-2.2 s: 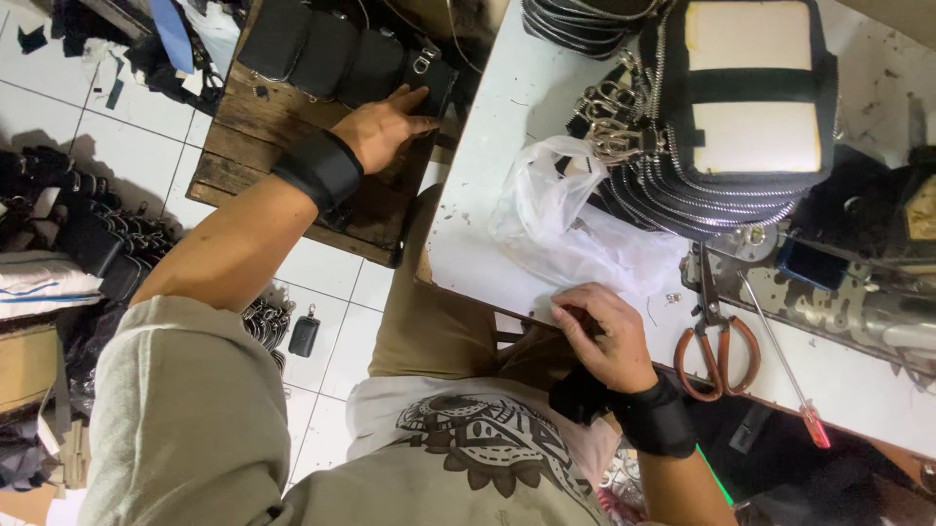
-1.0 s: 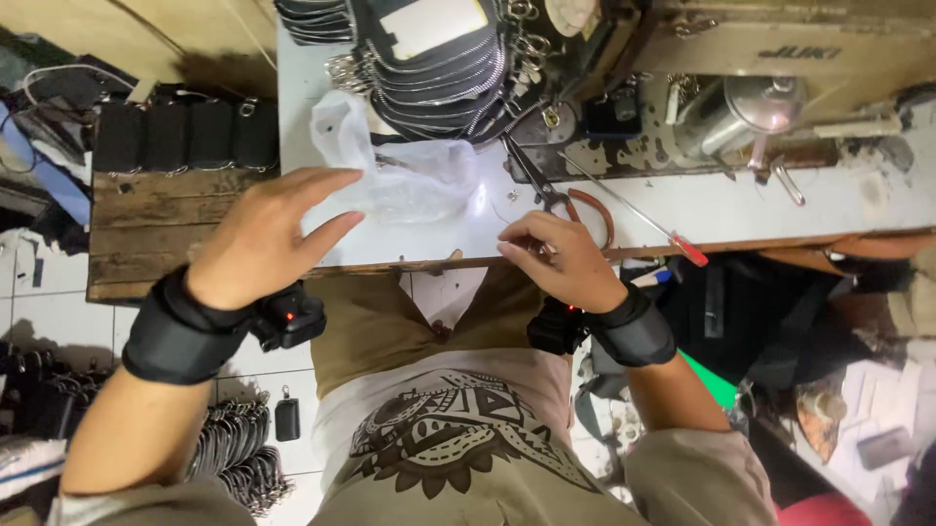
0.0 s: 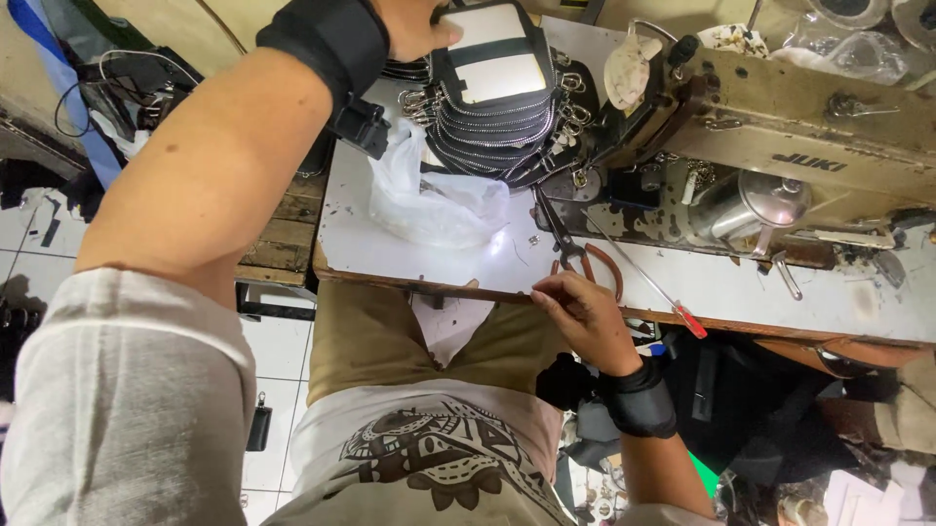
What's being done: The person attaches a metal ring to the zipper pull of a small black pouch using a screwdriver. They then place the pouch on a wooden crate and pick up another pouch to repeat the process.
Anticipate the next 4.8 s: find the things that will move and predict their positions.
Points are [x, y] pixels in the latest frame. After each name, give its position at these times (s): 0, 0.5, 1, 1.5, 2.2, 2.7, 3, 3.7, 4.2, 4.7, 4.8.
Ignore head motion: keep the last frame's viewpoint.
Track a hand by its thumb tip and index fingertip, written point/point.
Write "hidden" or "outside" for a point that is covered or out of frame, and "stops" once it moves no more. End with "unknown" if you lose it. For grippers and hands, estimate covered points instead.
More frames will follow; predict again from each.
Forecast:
black zippered pouch with white lining: [491, 54] [483, 51] [460, 228] [442, 259] [434, 245] [427, 249] [428, 249] [436, 256] [448, 283] [430, 267] [430, 267]
left hand: [462, 34]/[441, 8] [456, 4]/outside [433, 190]/[440, 174] [430, 234]/[401, 234] [389, 207]/[389, 189] [386, 214]/[386, 202] [394, 242]/[395, 219] [393, 268]/[398, 264] [398, 276]/[398, 277] [380, 257]/[380, 271] [378, 257]/[381, 273]
right hand: [537, 296]/[533, 293] [538, 295]/[537, 294] [553, 246]/[549, 216] [491, 231]/[503, 242] [501, 233]/[502, 216] [491, 265]/[473, 259] [485, 262]/[494, 269] [501, 247]/[491, 268] [498, 236]/[468, 231] [498, 257]/[486, 272] [498, 259]/[487, 274]

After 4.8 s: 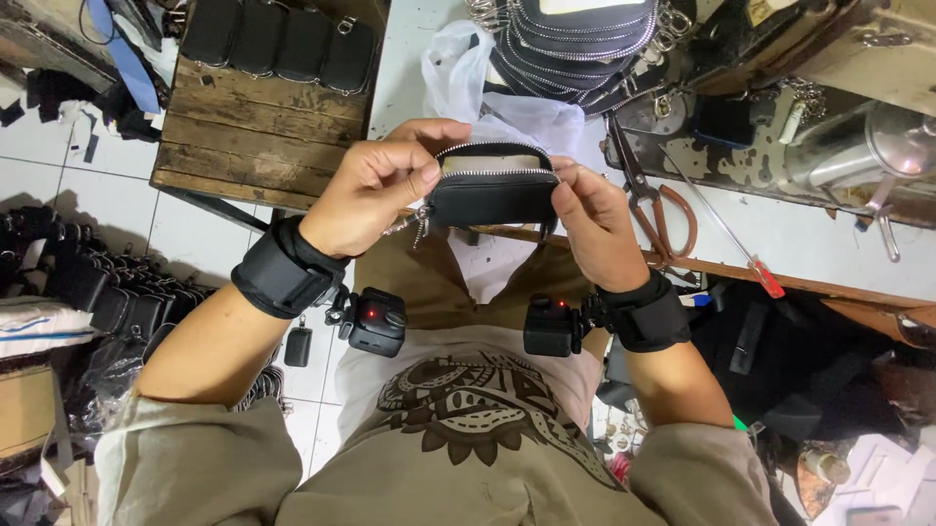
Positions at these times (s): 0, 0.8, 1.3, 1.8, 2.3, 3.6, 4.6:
black zippered pouch with white lining: [493, 187] [488, 191] [471, 201] [477, 212] [489, 219] [475, 224] [466, 225]
left hand: [435, 172]/[438, 191] [435, 216]/[443, 222] [467, 266]/[482, 154] [486, 251]/[491, 191] [495, 246]/[518, 200] [461, 248]/[494, 202] [449, 247]/[486, 207]
right hand: [567, 183]/[550, 200] [560, 196]/[550, 197] [520, 222]/[521, 218] [508, 223]/[516, 219] [505, 222]/[509, 217] [533, 210]/[526, 201] [519, 229]/[533, 235]

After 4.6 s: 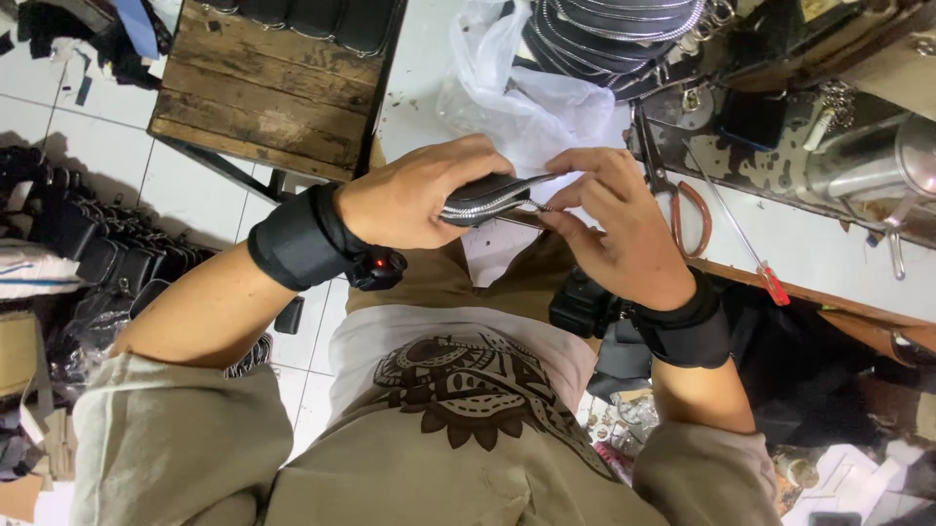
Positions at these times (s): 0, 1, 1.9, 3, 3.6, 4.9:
black zippered pouch with white lining: [490, 199] [488, 208] [488, 211] [458, 162] [449, 148] [464, 148]
left hand: [468, 221]/[511, 182] [467, 231]/[510, 191] [467, 232]/[514, 194] [466, 188]/[472, 137] [463, 173]/[458, 127] [474, 171]/[473, 130]
right hand: [548, 207]/[561, 215] [550, 199]/[555, 170] [552, 198]/[552, 183] [575, 112]/[550, 101] [511, 131]/[519, 124] [510, 137]/[528, 136]

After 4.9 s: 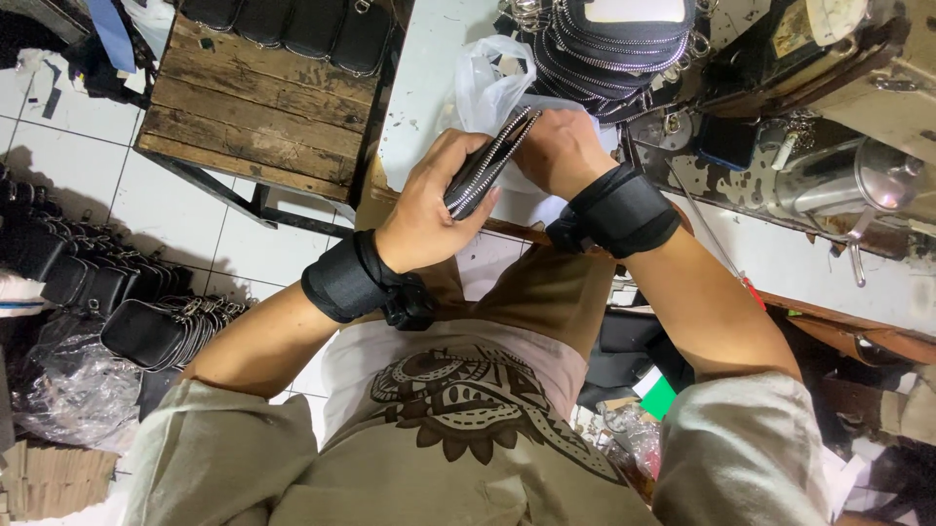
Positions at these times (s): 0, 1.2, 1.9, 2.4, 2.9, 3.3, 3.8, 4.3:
black zippered pouch with white lining: [487, 165] [497, 170] [531, 199] [505, 288] [514, 282] [538, 211] [546, 175] [525, 195]
small metal zipper slider: hidden [563, 139] [596, 168] [618, 188] hidden hidden hidden hidden
left hand: [494, 187]/[496, 149] [508, 191]/[506, 148] [547, 237]/[553, 165] [526, 233]/[532, 230] [509, 295]/[508, 280] [515, 229]/[535, 214] [540, 153]/[529, 146] [543, 168]/[540, 143]
right hand: [513, 151]/[531, 151] [556, 140]/[554, 137] [564, 179]/[558, 176] [574, 216]/[570, 212] [577, 231]/[569, 228] [585, 225]/[576, 219] [570, 187]/[568, 177] [574, 187]/[568, 179]

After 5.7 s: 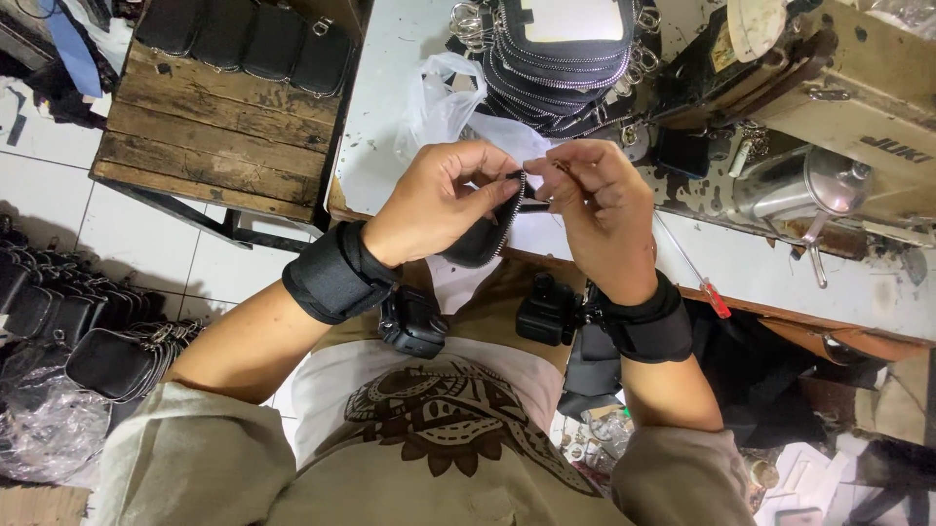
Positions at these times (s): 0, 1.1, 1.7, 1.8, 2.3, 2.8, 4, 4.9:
small metal zipper slider: [556, 164] [517, 173] [511, 177] [510, 177] [508, 170] [505, 174] stops
left hand: [514, 184]/[522, 171] [512, 189]/[517, 185] [508, 187]/[510, 184] [508, 186]/[512, 182] [499, 169]/[506, 172] [498, 175]/[503, 178] stops
right hand: [548, 168]/[547, 156] [522, 168]/[517, 161] [519, 171]/[510, 164] [518, 170]/[510, 164] [515, 185]/[510, 158] [530, 177]/[524, 179] [531, 182]/[523, 186] [510, 207]/[522, 204]

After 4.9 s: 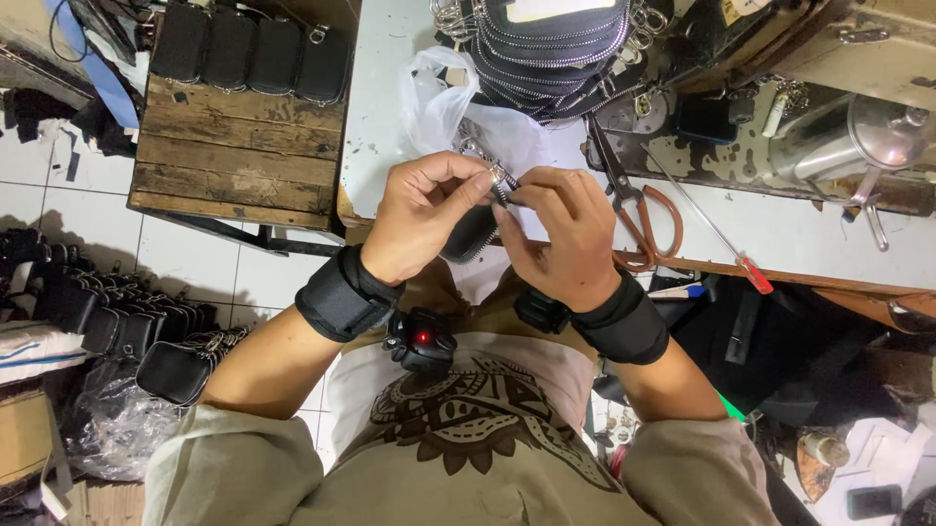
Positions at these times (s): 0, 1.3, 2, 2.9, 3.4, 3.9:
black zippered pouch with white lining: [474, 225] [486, 230] [480, 232] [475, 208] [446, 166] [356, 116]
small metal zipper slider: [496, 174] [499, 184] [488, 175] [464, 178] [429, 142] hidden
left hand: [489, 176]/[496, 177] [506, 171]/[503, 183] [493, 185]/[490, 181] [463, 157]/[463, 184] [423, 132]/[424, 159] [336, 113]/[346, 114]
right hand: [499, 202]/[511, 198] [499, 194]/[503, 200] [496, 183]/[502, 195] [545, 166]/[547, 172] unknown

